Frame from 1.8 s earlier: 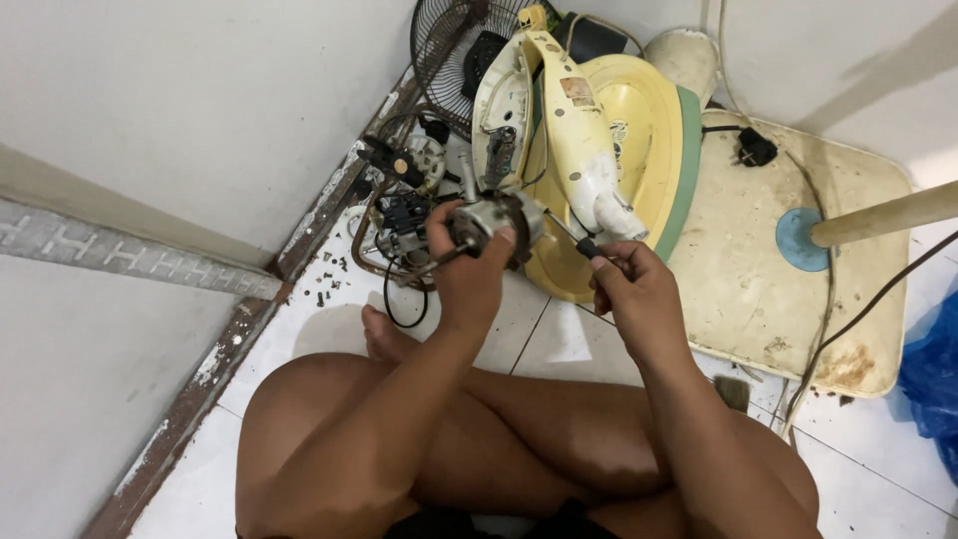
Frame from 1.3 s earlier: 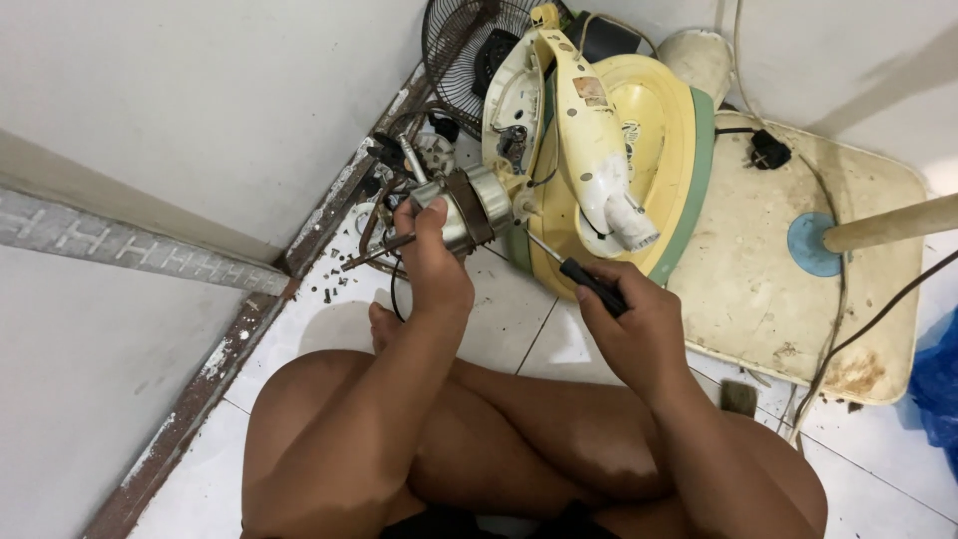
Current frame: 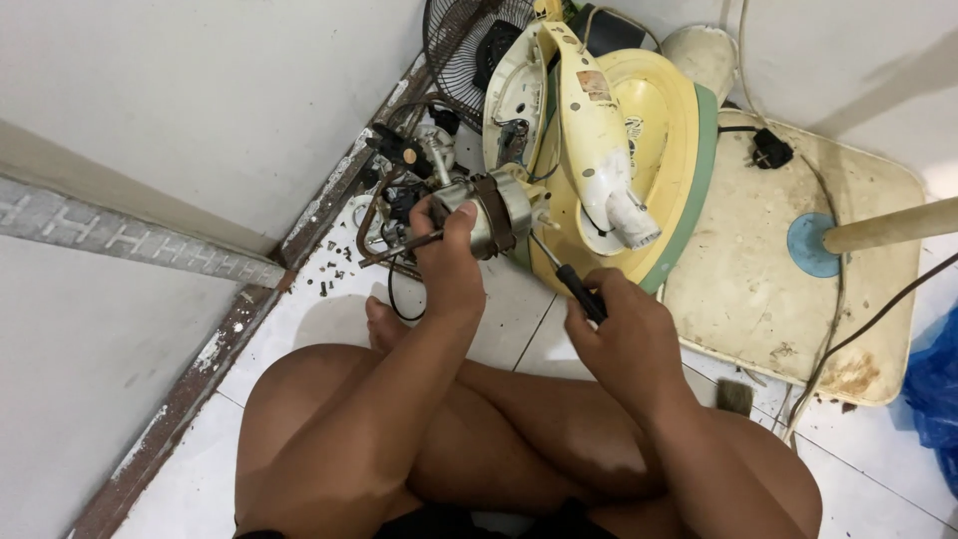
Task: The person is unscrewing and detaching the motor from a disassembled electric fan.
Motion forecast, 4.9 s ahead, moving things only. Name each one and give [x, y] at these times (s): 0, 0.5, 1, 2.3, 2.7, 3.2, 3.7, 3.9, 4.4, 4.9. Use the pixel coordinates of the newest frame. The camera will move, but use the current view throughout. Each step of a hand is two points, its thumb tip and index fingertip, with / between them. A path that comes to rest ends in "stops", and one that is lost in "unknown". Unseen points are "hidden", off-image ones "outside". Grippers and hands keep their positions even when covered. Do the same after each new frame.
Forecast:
black-handled screwdriver: [569, 279] [568, 272] [570, 271] [618, 255] [614, 248] [605, 250] [602, 249] [604, 248] [608, 250] [601, 270]
left hand: [467, 200]/[441, 192] [464, 198]/[441, 190] [463, 193]/[445, 189] [448, 192]/[438, 185] [462, 200]/[437, 191] [464, 202]/[449, 188] [490, 214]/[458, 195] [487, 213]/[457, 198] [484, 212]/[454, 189] [438, 192]/[416, 186]
right hand: [571, 302]/[589, 287] [573, 290]/[596, 289] [580, 289]/[598, 278] [642, 272]/[658, 261] [629, 263]/[646, 254] [620, 268]/[638, 258] [607, 263]/[634, 258] [611, 271]/[641, 249] [611, 270]/[642, 270] [616, 285]/[630, 271]

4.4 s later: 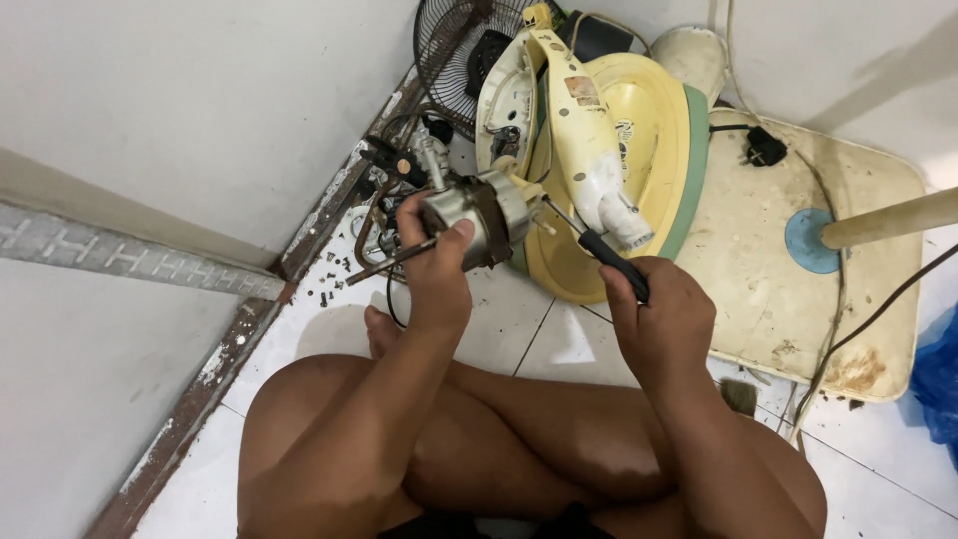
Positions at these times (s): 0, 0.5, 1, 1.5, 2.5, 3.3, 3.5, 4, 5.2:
metal fan motor with shaft and plastic gearbox: [477, 220] [456, 214] [461, 217] [465, 220] [470, 222] [479, 224] [485, 228] [491, 230] [588, 372]
black-handled screwdriver: [597, 249] [590, 269] [571, 267] [557, 274] [585, 265] [807, 242] [805, 247] [794, 245] [871, 351]
left hand: [470, 216]/[441, 194] [426, 197]/[407, 193] [434, 207]/[417, 197] [440, 204]/[424, 193] [443, 207]/[430, 194] [441, 222]/[450, 203] [449, 225]/[456, 205] [452, 229]/[457, 211] [591, 448]/[583, 327]
right hand: [600, 269]/[631, 268] [606, 283]/[619, 270] [586, 279]/[596, 270] [566, 294]/[578, 286] [607, 277]/[619, 265] [804, 266]/[814, 267] [802, 271]/[811, 268] [798, 271]/[803, 264] [713, 328]/[658, 264]

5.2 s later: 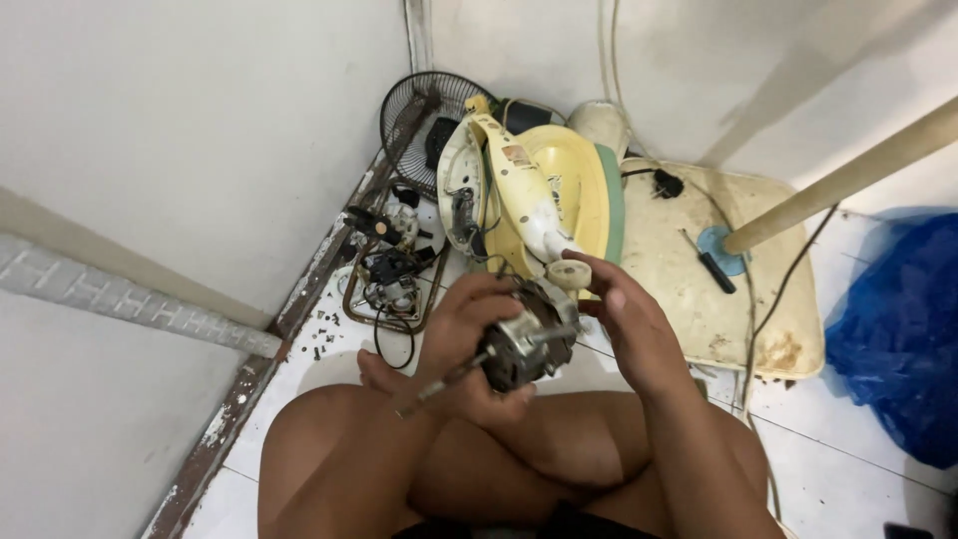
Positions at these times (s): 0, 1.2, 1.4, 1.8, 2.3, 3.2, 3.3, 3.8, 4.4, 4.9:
metal fan motor with shaft and plastic gearbox: [527, 338] [577, 487] [583, 483] [645, 449] [681, 416] [858, 415] [902, 447] [917, 496] [765, 413] [758, 391]
left hand: [540, 396]/[517, 306] outside/[584, 506] outside/[594, 517] [650, 524]/outside [616, 422]/[682, 441] [443, 470]/[418, 421] [449, 473]/[426, 425] [452, 477]/[436, 432] [470, 410]/[464, 377] [444, 374]/[449, 349]
right hand: [618, 296]/[578, 262] [654, 421]/[649, 347] [690, 461]/[623, 393] [702, 428]/[642, 398] [751, 437]/[698, 374] outside/[881, 355] outside/[923, 356] outside/[957, 423] [854, 431]/[784, 382] [837, 394]/[773, 363]

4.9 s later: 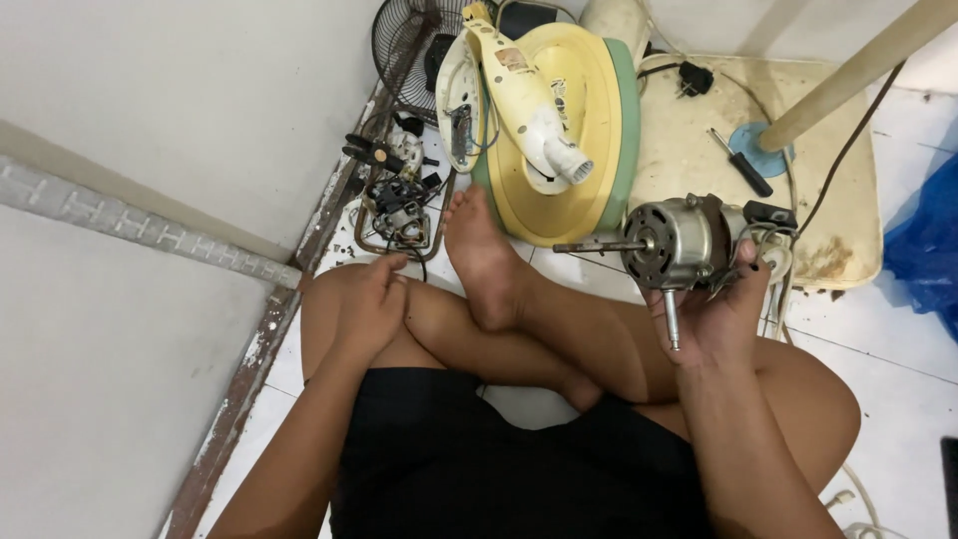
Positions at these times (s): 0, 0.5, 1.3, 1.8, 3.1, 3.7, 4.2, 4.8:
metal fan motor with shaft and plastic gearbox: [686, 244] [671, 239] [624, 253] [624, 254] [576, 262] [571, 266] [578, 265] [581, 259]
left hand: [399, 282]/[406, 262] [494, 444]/[508, 429] [392, 338]/[382, 332] [354, 286]/[353, 294] [515, 283]/[508, 275] [498, 274]/[505, 292] [504, 283]/[512, 307] [517, 299]/[503, 261]
right hand: [756, 225]/[705, 216] [726, 235]/[690, 203] [674, 235]/[637, 235] [672, 234]/[635, 235] [607, 261]/[582, 247] [600, 267]/[579, 253] [608, 245]/[592, 266] [617, 245]/[595, 243]

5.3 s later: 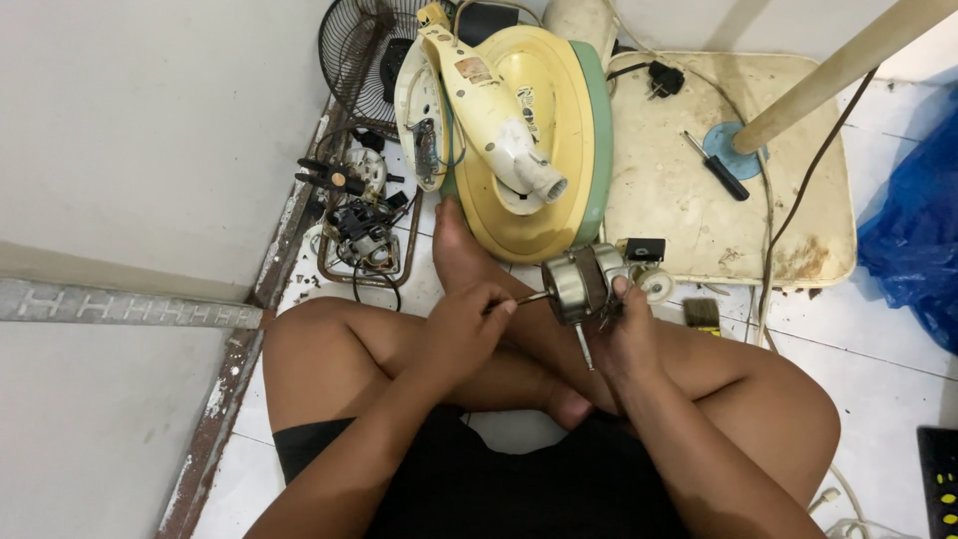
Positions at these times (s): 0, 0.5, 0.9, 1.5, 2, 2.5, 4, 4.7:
left hand: [514, 303]/[511, 303] [501, 293]/[507, 309] [511, 316]/[505, 301] [515, 314]/[508, 296] [514, 314]/[511, 292] [502, 313]/[503, 300] [500, 292]/[493, 324] [507, 319]/[491, 292]
right hand: [617, 262]/[591, 263] [618, 282]/[592, 262] [627, 272]/[598, 259] [621, 285]/[593, 262] [632, 270]/[604, 260] stops

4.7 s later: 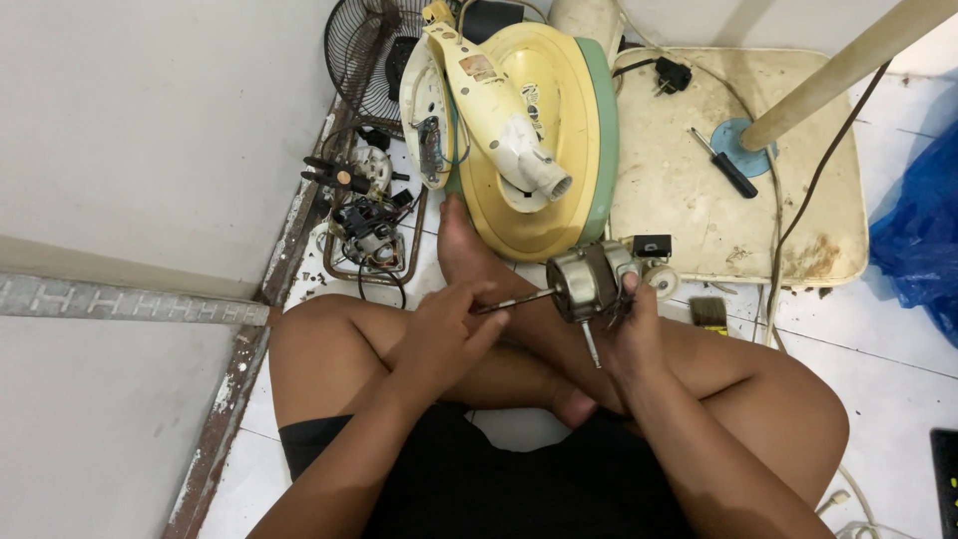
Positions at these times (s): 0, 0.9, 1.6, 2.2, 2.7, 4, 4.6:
metal fan motor with shaft and plastic gearbox: [593, 280] [589, 284] [590, 285] [607, 291] [590, 368] [618, 304] [563, 305]
left hand: [507, 318]/[491, 292] [521, 319]/[510, 297] [516, 318]/[516, 305] [517, 312]/[504, 298] [476, 293]/[469, 271] [492, 302]/[477, 266] [536, 312]/[527, 290]
right hand: [635, 269]/[603, 255] [629, 268]/[597, 259] [637, 275]/[601, 261] [655, 288]/[613, 270] [575, 433]/[666, 349] [655, 350]/[610, 286] [569, 347]/[603, 291]

